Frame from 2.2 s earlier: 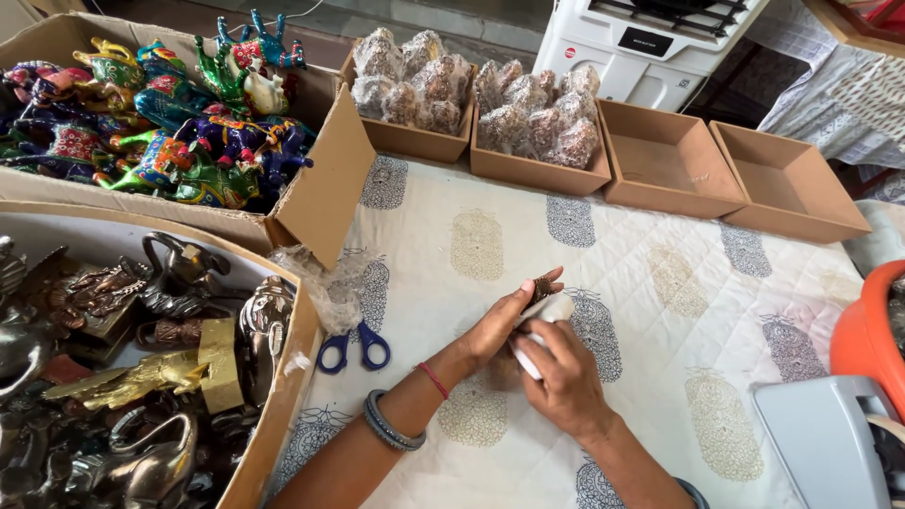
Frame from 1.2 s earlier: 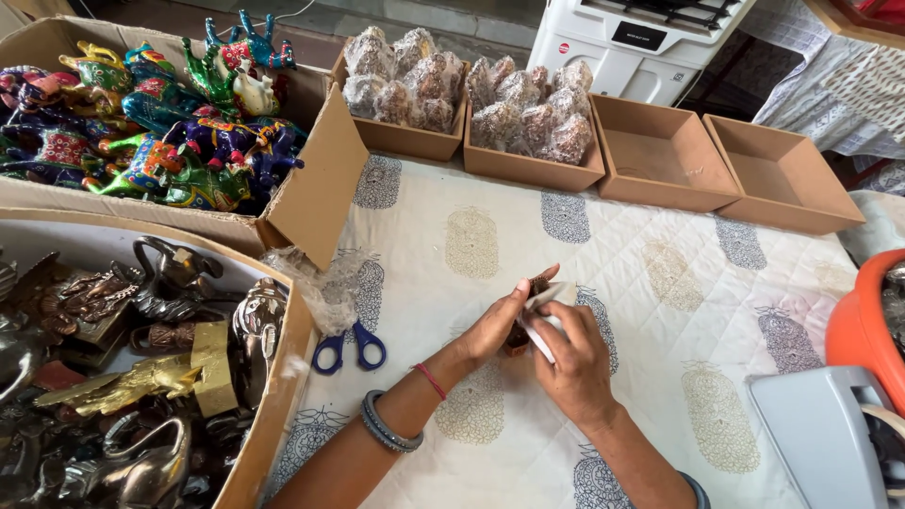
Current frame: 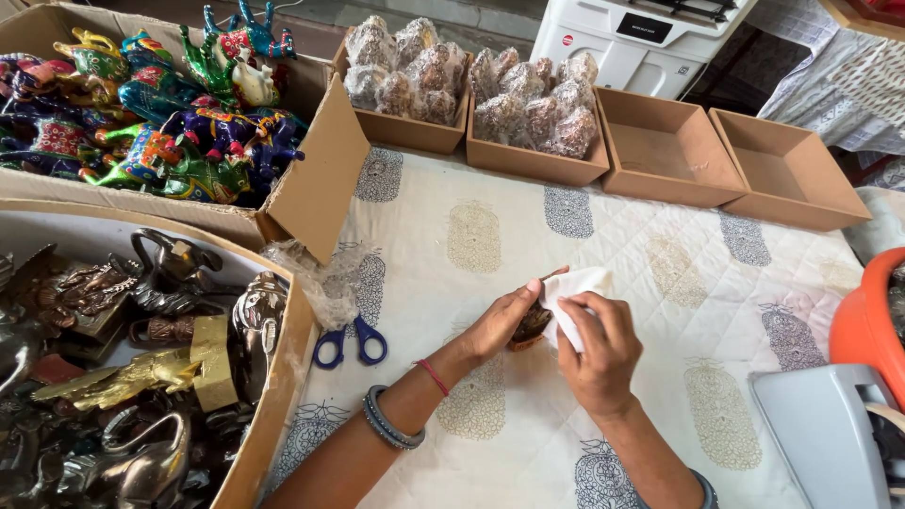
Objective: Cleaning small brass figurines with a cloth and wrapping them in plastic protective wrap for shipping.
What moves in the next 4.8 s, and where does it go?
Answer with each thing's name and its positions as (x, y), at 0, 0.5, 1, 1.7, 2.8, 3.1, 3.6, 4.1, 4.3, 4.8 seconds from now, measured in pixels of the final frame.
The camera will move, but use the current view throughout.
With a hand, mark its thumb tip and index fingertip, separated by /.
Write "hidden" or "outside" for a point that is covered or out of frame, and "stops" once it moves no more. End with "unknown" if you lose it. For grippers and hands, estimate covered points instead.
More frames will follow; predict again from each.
small bronze figurine: (532, 321) (530, 314) (525, 327) (544, 300) (548, 308) (550, 308) (535, 309) (573, 287) stops
white cleaning cloth: (573, 298) (554, 323) (559, 309) (549, 326) (554, 327) (499, 387) (484, 399) (484, 399) (484, 408) (499, 322)
left hand: (535, 278)/(567, 272) (527, 277)/(558, 268) (531, 279)/(566, 275) (530, 280)/(561, 273) (543, 293)/(569, 281) (542, 291)/(560, 298) (538, 288)/(544, 284) (540, 307)/(501, 282) (512, 392)/(487, 345) (489, 276)/(486, 253)
right hand: (561, 319)/(563, 299) (551, 331)/(552, 311) (550, 327)/(551, 306) (520, 356)/(521, 344) (550, 350)/(549, 336) (493, 388)/(486, 376) (545, 317)/(564, 282) (571, 301)/(571, 299) (572, 293)/(572, 291) (569, 301)/(569, 286)

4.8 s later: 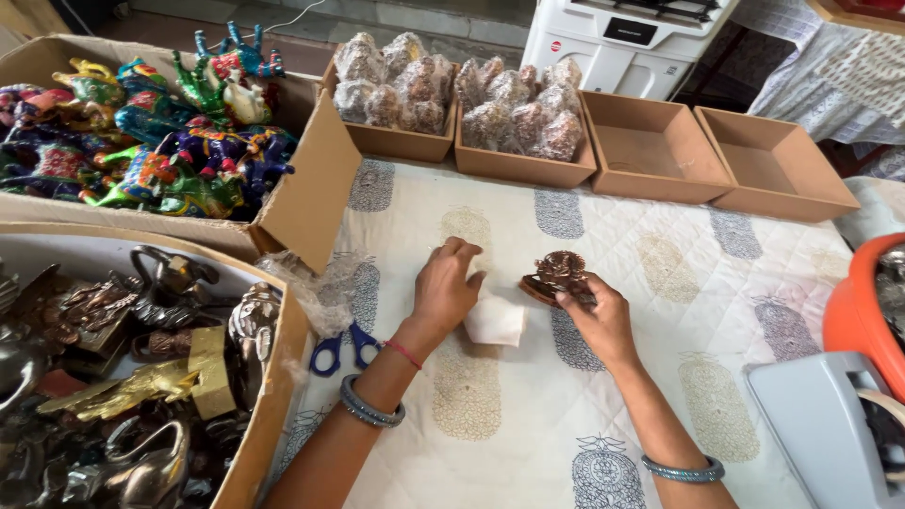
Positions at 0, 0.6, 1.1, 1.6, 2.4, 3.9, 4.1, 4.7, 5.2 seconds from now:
small bronze figurine: (557, 280) (564, 250) stops
white cleaning cloth: (492, 317) (543, 342) (525, 320) (486, 331) hidden (433, 250) stops
clear bubble wrap sheet: (314, 290) (314, 290) (314, 290) (356, 294) (580, 335) (563, 305) (555, 310) (520, 274) (543, 303)
left hand: (481, 274)/(477, 252) (538, 277)/(533, 276) (503, 293)/(506, 266) (482, 290)/(480, 271) (532, 258)/(522, 258) (518, 251)/(520, 263) (513, 250)/(517, 256) (474, 221)/(475, 224) (507, 254)/(499, 244)
right hand: (560, 294)/(561, 281) (637, 323)/(652, 296) (373, 331)/(371, 293) (434, 289)/(429, 282) (624, 294)/(625, 287) (617, 285)/(609, 292) (612, 293)/(603, 278) (587, 307)/(588, 308) (577, 302)/(570, 290)

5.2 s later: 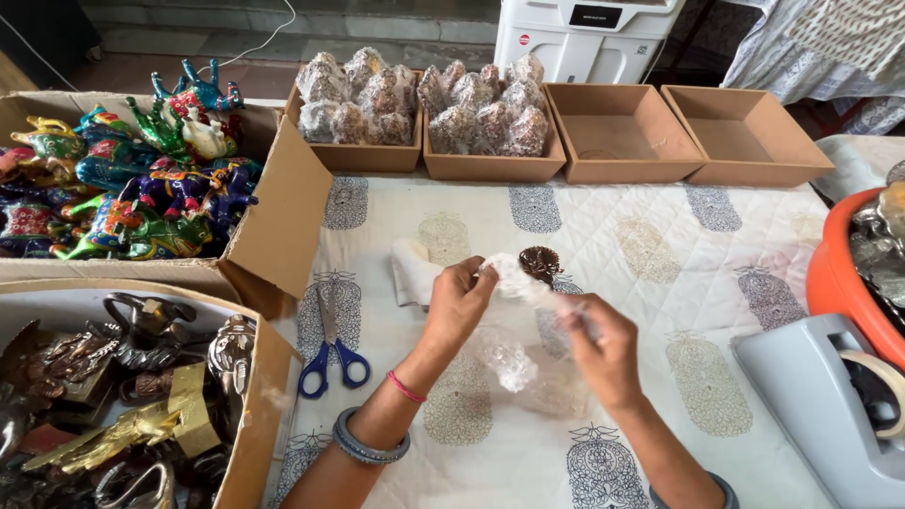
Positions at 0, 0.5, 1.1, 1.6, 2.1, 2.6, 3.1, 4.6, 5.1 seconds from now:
small bronze figurine: (537, 269) (537, 269) (537, 269) (537, 269) (542, 274) (527, 279) (518, 269) (538, 283) (538, 283)
clear bubble wrap sheet: (526, 322) (540, 294) (537, 294) (526, 283) (526, 270) (513, 283) (517, 276) (548, 290) (540, 287)
left hand: (489, 270)/(480, 260) (506, 235)/(501, 241) (493, 254)/(488, 247) (487, 260)/(484, 257) (488, 254)/(487, 260) (475, 253)/(477, 260) (474, 251)/(475, 253) (509, 311)/(501, 297) (532, 305)/(531, 296)
right hand: (564, 315)/(556, 303) (590, 241)/(581, 247) (587, 273)/(573, 278) (585, 269)/(586, 261) (561, 282)/(570, 244) (554, 282)/(567, 248) (484, 319)/(504, 303) (610, 290)/(613, 272) (570, 326)/(558, 292)

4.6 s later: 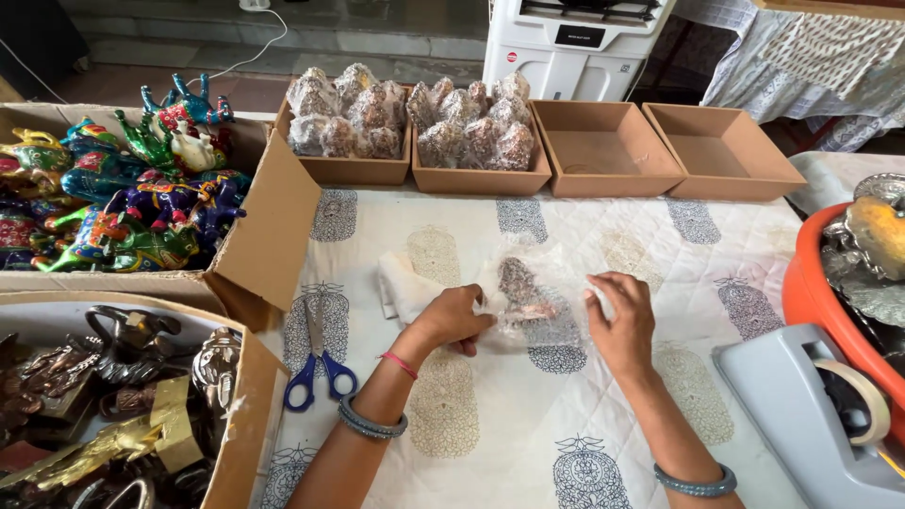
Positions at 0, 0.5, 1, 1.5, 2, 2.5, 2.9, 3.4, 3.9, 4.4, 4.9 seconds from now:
small bronze figurine: (520, 291) (520, 291) (520, 291) (520, 291) (520, 291) (516, 291) (514, 276) (517, 311) (540, 325) (556, 337) (547, 318)
clear bubble wrap sheet: (529, 297) (521, 294) (523, 296) (522, 293) (531, 300) (522, 296) (515, 287) (549, 322) (571, 332) (568, 370) (565, 359)
left hand: (490, 319)/(483, 304) (513, 313)/(512, 303) (494, 334)/(489, 329) (495, 325)/(500, 319) (492, 349)/(484, 339) (505, 312)/(499, 309) (504, 305)/(492, 303) (519, 333)/(519, 317) (530, 353)/(531, 333) (539, 367)/(532, 356) (530, 346)/(534, 328)
right hand: (590, 296)/(592, 278) (552, 332)/(539, 299) (552, 326)/(543, 316) (540, 334)/(543, 324) (552, 335)/(551, 324) (543, 325)/(543, 304) (527, 323)/(534, 302) (540, 315)/(571, 280) (569, 302)/(630, 265) (581, 304)/(574, 299) (665, 286)/(671, 260)

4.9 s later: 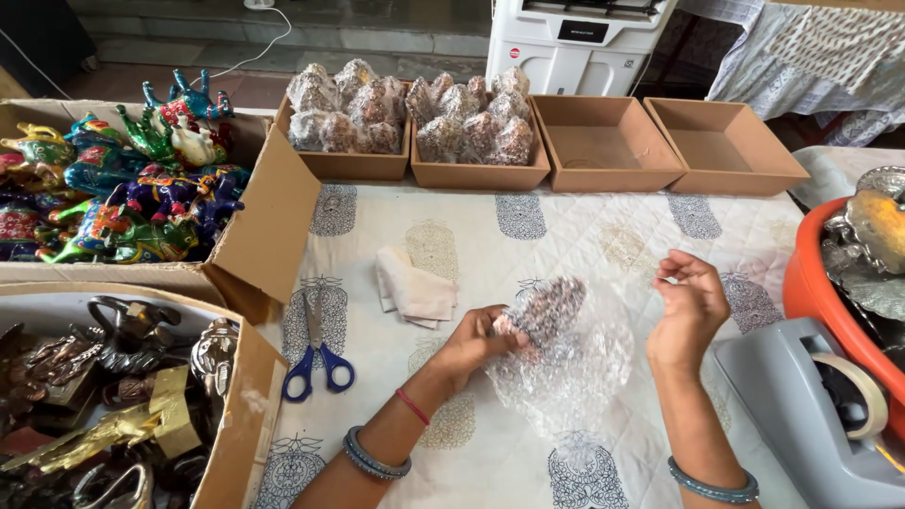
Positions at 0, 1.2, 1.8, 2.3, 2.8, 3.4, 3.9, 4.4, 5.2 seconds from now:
small bronze figurine: (544, 315) (519, 322) (521, 323) (515, 327) (523, 326) (526, 323) (527, 329) stops
clear bubble wrap sheet: (563, 356) (516, 324) (516, 323) (506, 328) (513, 334) (512, 330) (512, 313) (516, 314) (509, 318)
left hand: (527, 344)/(531, 325) (505, 335)/(467, 315) (529, 374)/(530, 353) (523, 364)/(528, 341) (526, 362)/(523, 342) (520, 344)/(516, 340) (532, 346)/(516, 348) (518, 339)/(511, 331) (463, 356)/(468, 336)
right hand: (664, 283)/(671, 256) (569, 300)/(570, 310) (574, 311)/(570, 297) (541, 352)/(530, 331) (562, 333)/(555, 329) (572, 408)/(539, 373) (543, 331)/(539, 316) (541, 328)/(545, 304) (533, 328)/(542, 308)

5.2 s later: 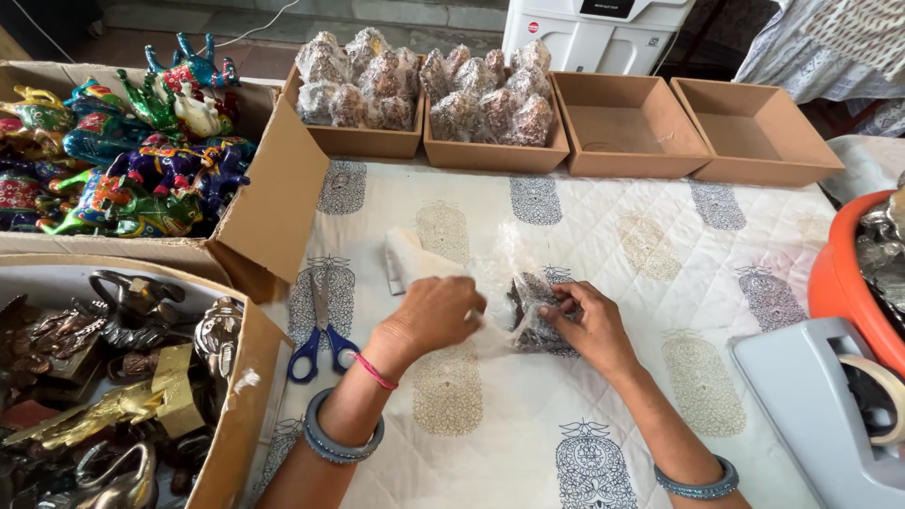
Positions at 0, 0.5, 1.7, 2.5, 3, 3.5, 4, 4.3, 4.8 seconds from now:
small bronze figurine: (537, 314) (546, 317) (543, 319) (555, 313) (553, 310) (534, 291) (544, 316) stops
clear bubble wrap sheet: (518, 300) (537, 302) (536, 305) (543, 292) (539, 285) (533, 267) (541, 306) stops
left hand: (471, 337)/(476, 317) (539, 289)/(529, 289) (519, 299)/(520, 289) (540, 318)/(539, 312) (531, 325)/(537, 319) (534, 327)/(536, 323) (535, 324)/(534, 278) (544, 326)/(535, 301) (523, 301)/(529, 292)
right hand: (542, 310)/(551, 291) (552, 317)/(549, 291) (543, 314)/(553, 302) (562, 310)/(560, 303) (572, 294)/(566, 280) (520, 259)/(524, 247) (561, 321)/(550, 302) (575, 295)/(566, 284) (554, 324)/(554, 281)

